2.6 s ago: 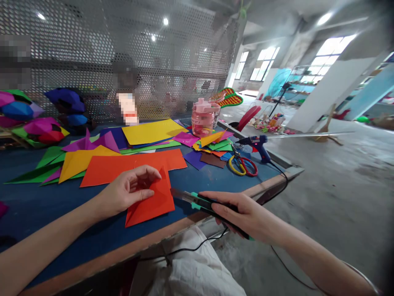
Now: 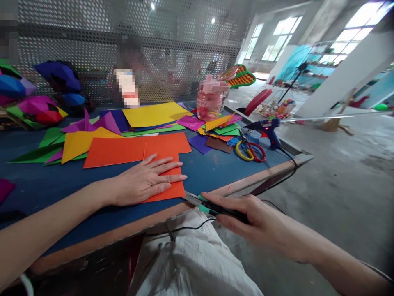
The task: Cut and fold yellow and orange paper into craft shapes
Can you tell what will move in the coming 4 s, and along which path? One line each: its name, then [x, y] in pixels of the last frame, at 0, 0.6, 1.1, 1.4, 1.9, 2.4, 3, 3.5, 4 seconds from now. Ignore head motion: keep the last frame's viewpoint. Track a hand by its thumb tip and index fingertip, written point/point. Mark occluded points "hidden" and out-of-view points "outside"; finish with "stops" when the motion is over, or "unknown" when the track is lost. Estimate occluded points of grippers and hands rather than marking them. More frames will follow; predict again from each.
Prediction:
black and green utility knife: [220, 211] [215, 217] [207, 218] [202, 220] [195, 223] [189, 223] [181, 227] [174, 227] [163, 229]
right hand: [217, 217]/[200, 194] [212, 221]/[192, 198] [207, 223]/[187, 200] [203, 224]/[182, 201] [197, 229]/[176, 201] [192, 230]/[172, 202] [185, 233]/[162, 207] [180, 233]/[157, 213] [172, 237]/[151, 223]

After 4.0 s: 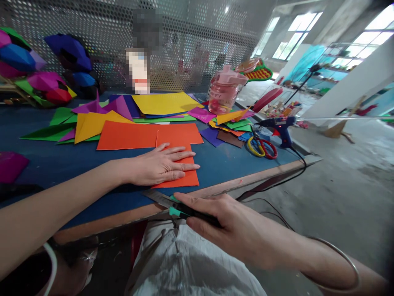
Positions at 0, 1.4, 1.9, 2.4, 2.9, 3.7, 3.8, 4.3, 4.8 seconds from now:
black and green utility knife: [190, 212] hidden [241, 130] stops
orange rectangular paper sheet: hidden [177, 157] [171, 150] [169, 152] [174, 152] [168, 139] [166, 138] [166, 136] [172, 136]
orange paper triangle: hidden [181, 132] [152, 110] [108, 114] [114, 102] stops
right hand: [193, 221]/[171, 207] [183, 137]/[183, 142] [173, 120]/[175, 133] [188, 129]/[184, 131] [182, 131]/[182, 135] [179, 130]/[185, 136] [179, 130]/[184, 136] [178, 128]/[185, 135] [181, 124]/[185, 129]

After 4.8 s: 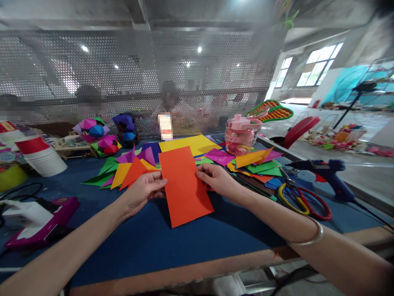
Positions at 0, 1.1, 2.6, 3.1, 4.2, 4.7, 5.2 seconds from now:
black and green utility knife: [254, 187] [254, 187] [254, 187] [254, 187] [254, 187] [248, 186] [278, 229]
orange rectangular paper sheet: [184, 186] [172, 202] [172, 194] [177, 194] [180, 208] [192, 228] [191, 226]
left hand: [173, 180]/[176, 176] [173, 183]/[174, 177] [160, 187]/[170, 174] [159, 193]/[172, 170] [165, 199]/[188, 195] [171, 225]/[201, 223] [193, 294]/[211, 231]
right hand: [192, 174]/[198, 177] [200, 175]/[194, 154] [208, 171]/[194, 170] [212, 170]/[197, 168] [193, 226]/[193, 210] [252, 193]/[252, 187] [280, 243]/[275, 227]

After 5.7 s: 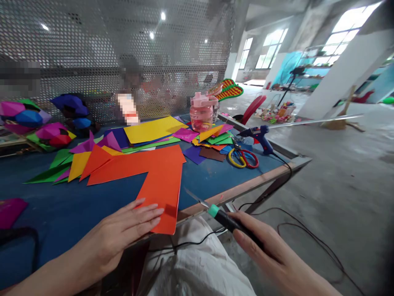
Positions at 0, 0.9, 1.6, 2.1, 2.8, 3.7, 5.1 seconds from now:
black and green utility knife: [229, 222] [200, 249] [199, 240] [199, 239] [198, 233] [201, 230] [203, 228]
left hand: [129, 227]/[164, 222] [152, 223]/[164, 210] [152, 225]/[165, 208] [154, 226]/[165, 208] [152, 225]/[164, 208] [163, 235]/[164, 207] [150, 229]/[169, 215]
right hand: [234, 232]/[223, 220] [200, 267]/[202, 269] [200, 256]/[200, 254] [200, 253]/[197, 250] [197, 243]/[200, 247] [203, 242]/[207, 249] [206, 240]/[208, 245]

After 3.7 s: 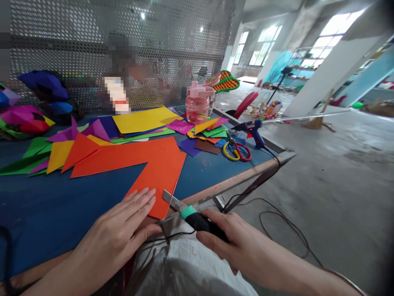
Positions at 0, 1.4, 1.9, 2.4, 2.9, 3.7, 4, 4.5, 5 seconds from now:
black and green utility knife: [198, 220] [202, 216] [203, 221] [199, 218] [204, 216] [210, 215] stops
orange rectangular paper sheet: [158, 179] [155, 181] [158, 182] [157, 182] [158, 183] [159, 184] [158, 186] [157, 188] [156, 191]
left hand: [158, 227]/[159, 200] [145, 222]/[165, 207] [140, 224]/[164, 208] [134, 226]/[160, 212] [132, 228]/[160, 213] [132, 229]/[159, 212] [130, 230]/[159, 214] [127, 234]/[155, 217] [128, 236]/[152, 221]
right hand: [199, 232]/[203, 238] [202, 230]/[204, 234] [203, 235]/[210, 244] [201, 235]/[206, 243] [206, 230]/[214, 239] [210, 227]/[222, 238] [212, 227]/[223, 238] [212, 227]/[224, 238] [212, 225]/[225, 235]

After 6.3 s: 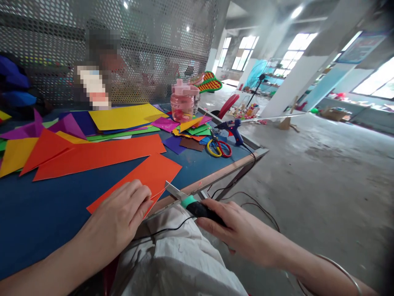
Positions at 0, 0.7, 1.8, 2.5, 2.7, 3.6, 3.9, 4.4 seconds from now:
black and green utility knife: [196, 208] [200, 202] [197, 156] [189, 148] stops
orange rectangular paper sheet: [140, 187] [140, 187] [141, 196] [143, 194] [142, 194] [144, 190] [145, 186] [136, 197]
left hand: [151, 199]/[148, 208] [151, 200]/[147, 209] [139, 173]/[130, 180] [147, 170]/[137, 177] [137, 176]/[130, 182] [132, 237]/[147, 196] [109, 223]/[150, 196] [99, 231]/[129, 209]
right hand: [197, 218]/[207, 227] [201, 211]/[210, 221] [193, 162]/[194, 153] [192, 148]/[189, 153] [222, 123]/[219, 128] [226, 88]/[231, 81] [177, 155]/[171, 143] [164, 217]/[158, 220]

